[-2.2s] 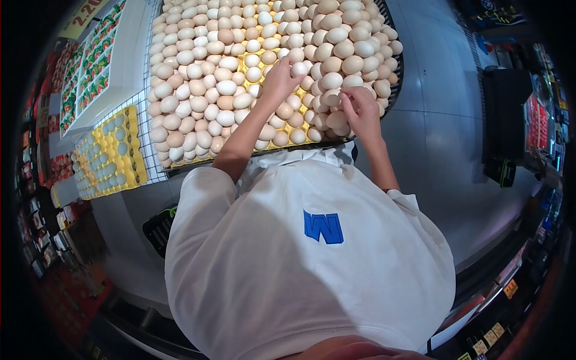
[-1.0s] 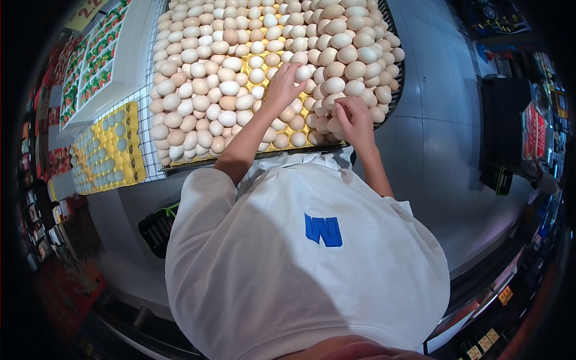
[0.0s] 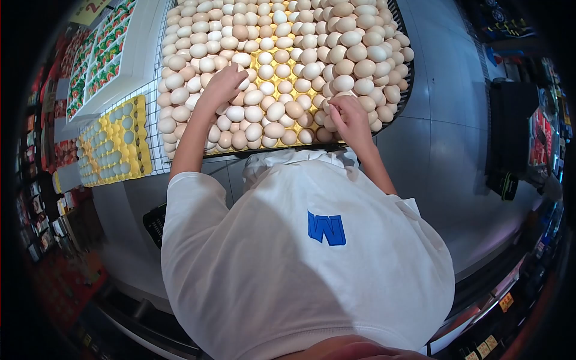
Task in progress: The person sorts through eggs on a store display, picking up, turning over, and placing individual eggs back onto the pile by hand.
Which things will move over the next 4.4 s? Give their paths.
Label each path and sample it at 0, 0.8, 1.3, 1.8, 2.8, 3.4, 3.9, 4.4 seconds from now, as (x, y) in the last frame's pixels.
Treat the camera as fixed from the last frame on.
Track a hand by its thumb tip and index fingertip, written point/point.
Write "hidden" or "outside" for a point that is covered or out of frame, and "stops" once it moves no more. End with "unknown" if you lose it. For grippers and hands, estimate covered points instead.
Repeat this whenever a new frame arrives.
white egg: (241, 83) (314, 88) stops
off-white egg: (254, 97) (254, 97) (254, 97) (255, 97) (315, 103) stops
light brown egg: (293, 110) (293, 110) (293, 110) (293, 110) hidden (295, 110) (305, 119) (315, 120)
left hand: (235, 85)/(242, 77) (318, 98)/(312, 82) (313, 97)/(308, 82) (257, 101)/(255, 90) (317, 111)/(313, 97) (292, 119)/(297, 104) (308, 127)/(305, 114) (320, 128)/(309, 119)
right hand: (331, 107)/(332, 105) (335, 109)/(336, 105) (336, 109)/(337, 106) (337, 107)/(338, 104) (346, 109)/(347, 106) (341, 110)/(342, 107) (348, 110)/(349, 107) (349, 110)/(350, 107)

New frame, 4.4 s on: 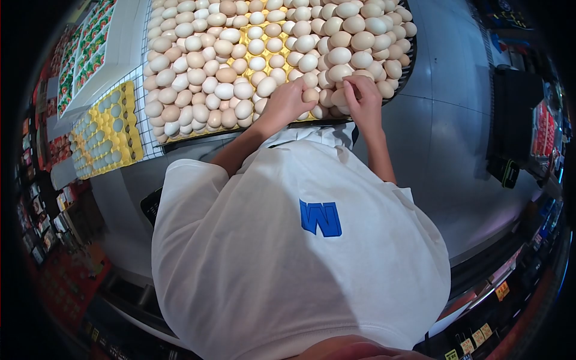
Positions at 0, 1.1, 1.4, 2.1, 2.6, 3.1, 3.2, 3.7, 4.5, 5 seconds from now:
pale cream egg: (266, 86) (270, 83) (271, 79) outside outside stops
left hand: (314, 104)/(303, 94) (276, 89)/(265, 80) (277, 86)/(267, 73) outside outside outside outside outside outside outside
right hand: (345, 83)/(346, 80) (339, 86)/(340, 82) (402, 77)/(404, 70) (408, 83)/(405, 79) stops

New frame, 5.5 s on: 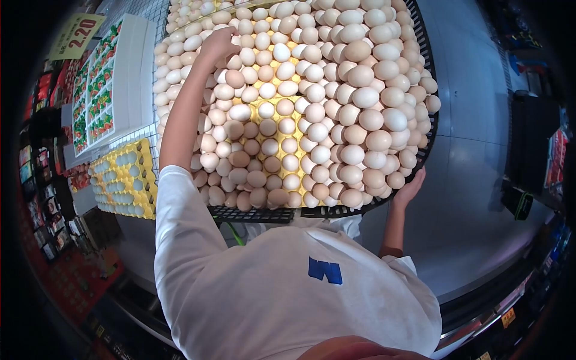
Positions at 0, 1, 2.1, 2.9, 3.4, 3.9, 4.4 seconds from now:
beige egg: (234, 41) (292, 40) stops
pale cream egg: hidden hidden (267, 50) (284, 52) (293, 54) stops
brown egg: (235, 78) (235, 78) (235, 78) (235, 78) (235, 79) (255, 69) (296, 71)
left hand: (238, 47)/(236, 35) (280, 45)/(274, 31) (272, 58)/(263, 44) (292, 54)/(283, 42) (237, 83)/(236, 69) (261, 74)/(257, 63) (306, 74)/(292, 64)

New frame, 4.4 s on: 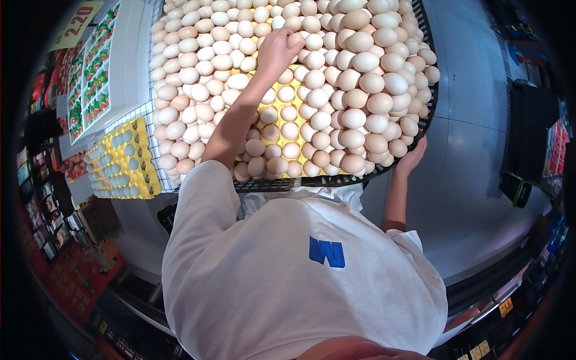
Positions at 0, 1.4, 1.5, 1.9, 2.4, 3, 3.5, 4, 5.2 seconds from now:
cream egg: hidden (263, 55) (282, 56) (296, 58) stops
ivory egg: (238, 81) (238, 81) (238, 81) (238, 81) (239, 81) (241, 81) (240, 81) (236, 71) (294, 76)
left hand: (305, 43)/(291, 34) (265, 64)/(263, 46) (286, 65)/(281, 49) (302, 66)/(292, 52) (267, 78)/(261, 68) (243, 88)/(241, 75) (243, 87)/(239, 75) (241, 77)/(231, 67) (297, 83)/(292, 69)

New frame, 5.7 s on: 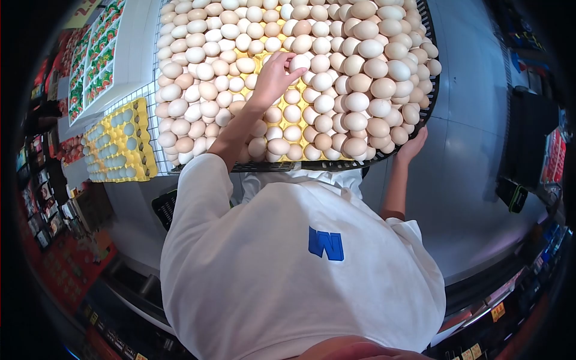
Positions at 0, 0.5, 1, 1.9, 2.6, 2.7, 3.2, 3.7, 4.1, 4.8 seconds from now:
yellowish cream egg: (245, 65) (245, 65) (245, 65) (246, 65) (233, 56) (219, 49) (198, 50) (201, 59) (204, 63) (190, 75)
left hand: (305, 69)/(294, 57) (306, 73)/(294, 56) (279, 76)/(279, 64) (241, 74)/(245, 64) (237, 64)/(229, 50) (225, 55)/(212, 45) (192, 52)/(200, 49) (189, 63)/(202, 58) (190, 70)/(206, 64) (172, 81)/(194, 71)

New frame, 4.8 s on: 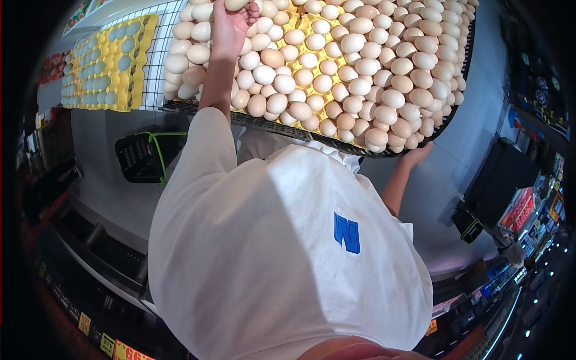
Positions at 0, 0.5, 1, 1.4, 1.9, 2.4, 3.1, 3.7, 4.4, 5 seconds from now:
yellowish cream egg: (236, 3) (277, 8) (335, 49) (346, 60) stops
white egg: hidden hidden hidden hidden hidden (282, 4) outside outside (342, 78) (344, 80)
left hand: outside (252, 7)/(270, 5) (339, 55)/(332, 42) (349, 70)/(344, 54) (349, 70)/(342, 56) (349, 61)/(341, 48) outside (318, 6)/outside (339, 86)/(343, 71) (343, 65)/(341, 51)

